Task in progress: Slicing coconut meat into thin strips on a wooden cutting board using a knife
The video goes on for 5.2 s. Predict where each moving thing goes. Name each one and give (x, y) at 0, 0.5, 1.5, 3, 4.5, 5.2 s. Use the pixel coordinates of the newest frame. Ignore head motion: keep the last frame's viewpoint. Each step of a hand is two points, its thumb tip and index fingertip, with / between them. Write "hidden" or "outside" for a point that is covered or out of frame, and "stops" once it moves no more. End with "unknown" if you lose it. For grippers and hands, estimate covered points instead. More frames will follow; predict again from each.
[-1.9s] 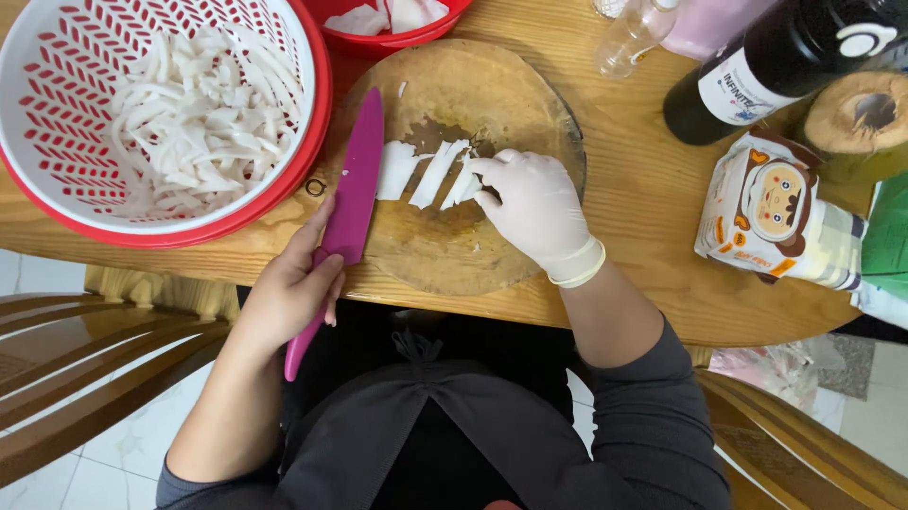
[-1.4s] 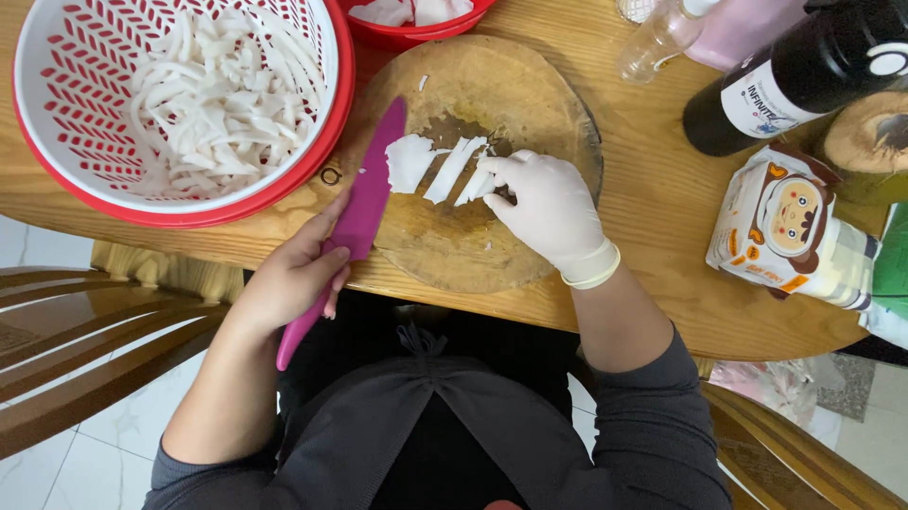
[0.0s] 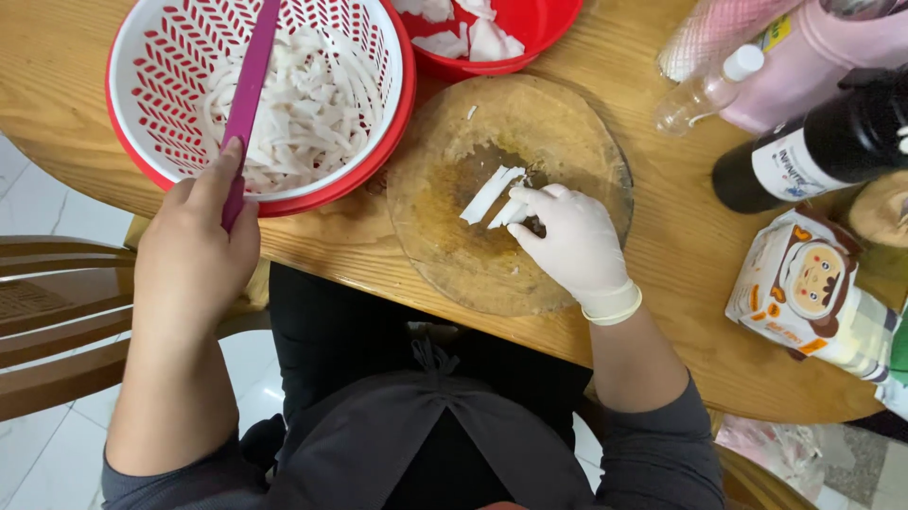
magenta kitchen knife: (244, 113) (228, 146) (214, 165) (439, 278) (201, 129) (216, 168)
long coconut strips: (490, 194) (490, 194) hidden (508, 203) hidden hidden
left hand: (250, 209)/(238, 141) (239, 220)/(213, 158) (216, 222)/(202, 169) (413, 306)/(436, 250) (205, 210)/(193, 146) (212, 233)/(218, 200)
right hand: (516, 227)/(511, 196) (507, 212)/(506, 180) (299, 109)/(288, 83) (547, 169)/(532, 136) (613, 158)/(590, 120) (603, 159)/(584, 122)

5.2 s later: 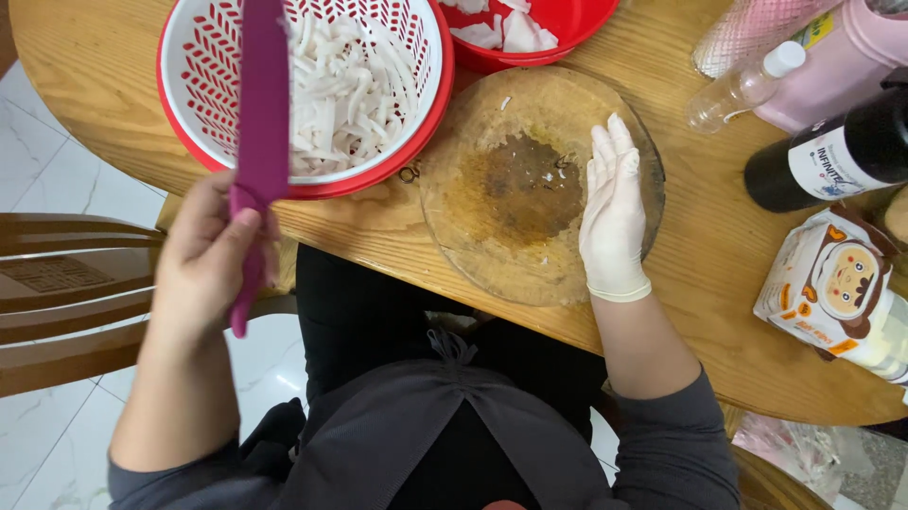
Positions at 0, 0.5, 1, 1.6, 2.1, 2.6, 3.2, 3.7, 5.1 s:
magenta kitchen knife: (261, 156) (462, 222) (435, 220) (422, 213) (435, 211) (443, 209) (444, 209) (443, 209) (432, 199)
large piece of coconut meat: (528, 34) (528, 34) (528, 34) (528, 34) (528, 34) (524, 43) (512, 32) outside (526, 192)
left hand: (255, 219)/(261, 187) (425, 255)/(449, 228) (403, 229)/(425, 218) (392, 228)/(414, 227) (393, 228)/(422, 227) (400, 224)/(428, 226) (402, 223)/(429, 227) (400, 221)/(430, 226) (395, 229)/(422, 204)
right hand: (636, 157)/(616, 120) (623, 166)/(621, 127) (310, 137)/(314, 136) (291, 95)/(228, 93) outside (503, 0)/(530, 13) (522, 7)/(505, 12) outside (554, 180)/(560, 144)

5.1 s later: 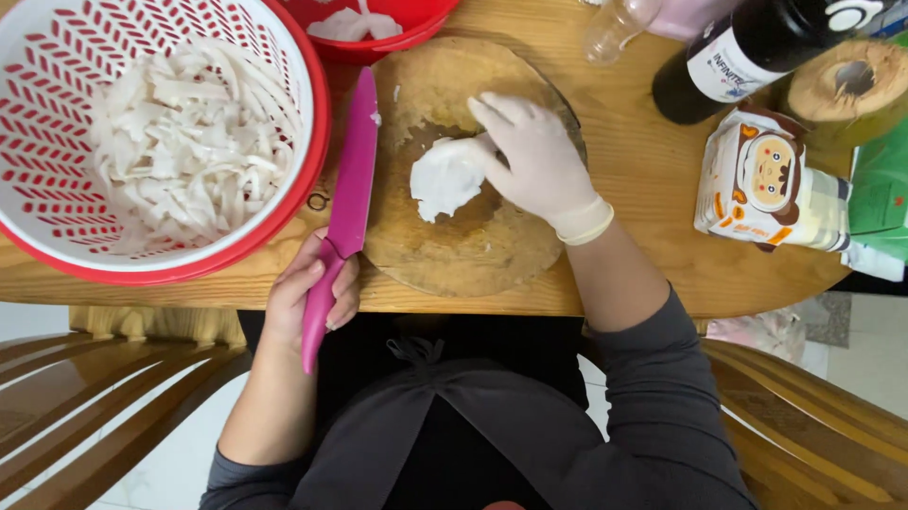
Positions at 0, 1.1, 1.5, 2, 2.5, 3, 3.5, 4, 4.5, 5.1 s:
magenta kitchen knife: (348, 220) (351, 219) (355, 219) (358, 218) (353, 220) (340, 232) (338, 238) (355, 216) (376, 219) (381, 216)
large piece of coconut meat: (447, 177) (448, 168) (449, 169) (453, 163) (449, 169) (421, 174) (438, 168) stops
left hand: (318, 265)/(339, 228) (321, 262)/(345, 227) (330, 260)/(352, 235) (336, 263)/(351, 233) (337, 272)/(347, 240) (327, 283)/(333, 252) (324, 284)/(335, 252) (344, 268)/(351, 234) (366, 260)/(374, 202) (376, 249)/(382, 196)
right hand: (469, 159)/(463, 120) (463, 132)/(457, 108) (468, 141)/(444, 99) (506, 101)/(515, 48) (460, 145)/(461, 114) (414, 149)/(426, 150) (481, 150)/(477, 122) (429, 220)/(432, 142) (432, 215)/(435, 162) (433, 218)/(433, 162)

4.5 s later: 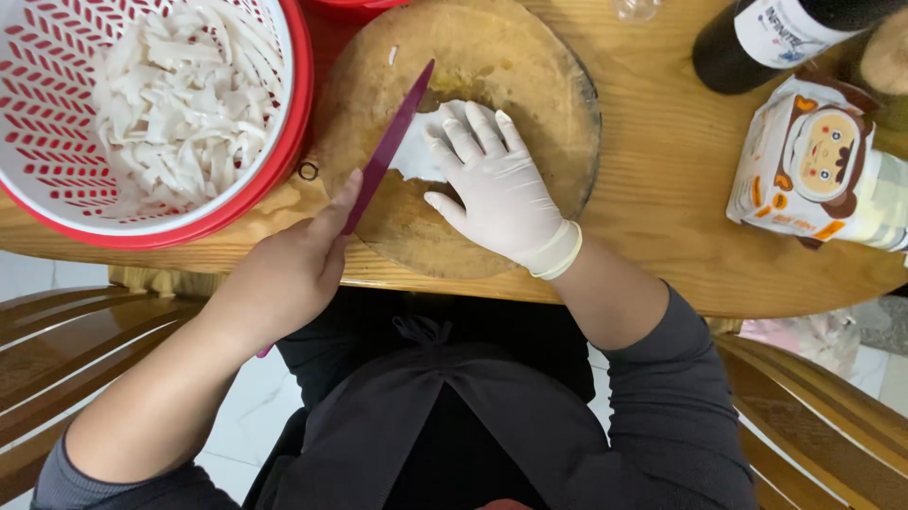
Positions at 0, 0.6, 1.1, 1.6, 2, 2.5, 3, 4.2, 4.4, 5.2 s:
magenta kitchen knife: (357, 205) (365, 202) (363, 196) (373, 207) (384, 199) (370, 190) (391, 175) (402, 157) (387, 148) (394, 185)
left hand: (345, 248)/(358, 187) (357, 237)/(369, 180) (350, 228)/(363, 167) (363, 241)/(377, 184) (372, 227)/(386, 171) (363, 217)/(369, 170) (369, 217)/(394, 161) (363, 199)/(408, 148) (361, 197)/(399, 144) (356, 228)/(397, 180)
right hand: (425, 201)/(430, 143) (426, 204)/(427, 144) (429, 204)/(428, 139) (429, 203)/(438, 134) (430, 204)/(439, 134) (431, 204)/(445, 134) (434, 203)/(473, 130) stops

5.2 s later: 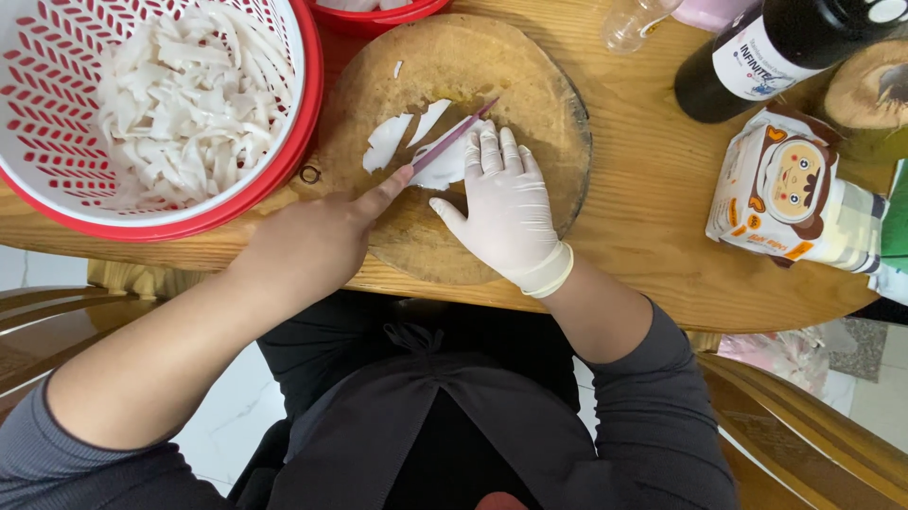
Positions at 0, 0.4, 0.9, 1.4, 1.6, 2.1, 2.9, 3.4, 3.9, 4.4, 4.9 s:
magenta kitchen knife: (397, 183) (390, 189) (409, 174) (422, 158) (428, 156) (422, 153) (415, 184) (434, 164) (392, 203) (395, 192) (405, 186)
left hand: (359, 222)/(400, 179) (348, 227)/(390, 185) (357, 219)/(404, 170) (396, 196)/(430, 143) (397, 194)/(431, 139) (398, 190)/(423, 136) (389, 221)/(417, 173) (414, 197)/(443, 144) (369, 237)/(397, 181) (374, 224)/(404, 174) (379, 215)/(416, 165)

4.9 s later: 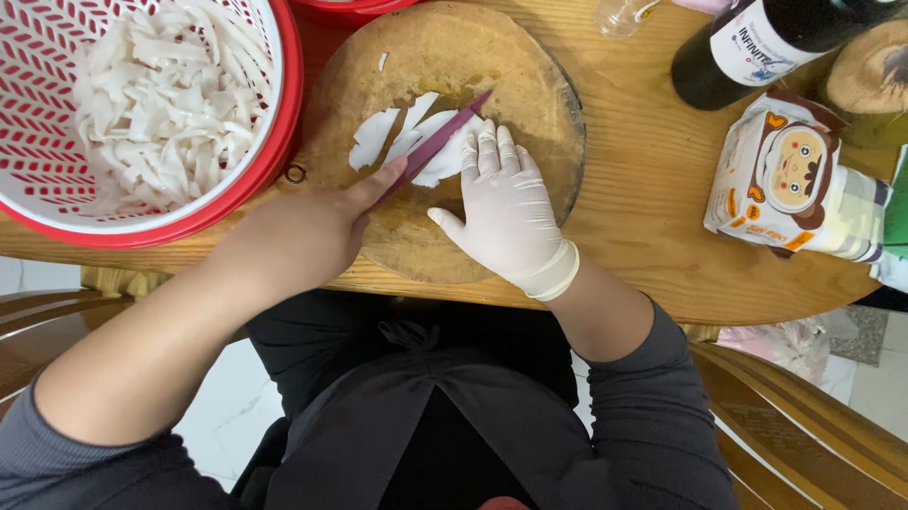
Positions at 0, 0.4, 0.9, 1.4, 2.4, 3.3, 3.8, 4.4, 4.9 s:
magenta kitchen knife: (389, 188) (399, 177) (392, 204) (430, 169) (410, 186) (370, 225) (367, 204) (395, 214) (393, 215)
left hand: (362, 220)/(400, 166) (375, 214)/(403, 160) (369, 237)/(400, 185) (408, 204)/(435, 154) (391, 227)/(415, 172) (346, 270)/(378, 210) (342, 256)/(372, 201) (372, 256)/(400, 205) (369, 255)/(401, 203)
right hand: (433, 218)/(472, 144) (451, 203)/(488, 145) (457, 203)/(490, 140) (455, 207)/(487, 140) stops

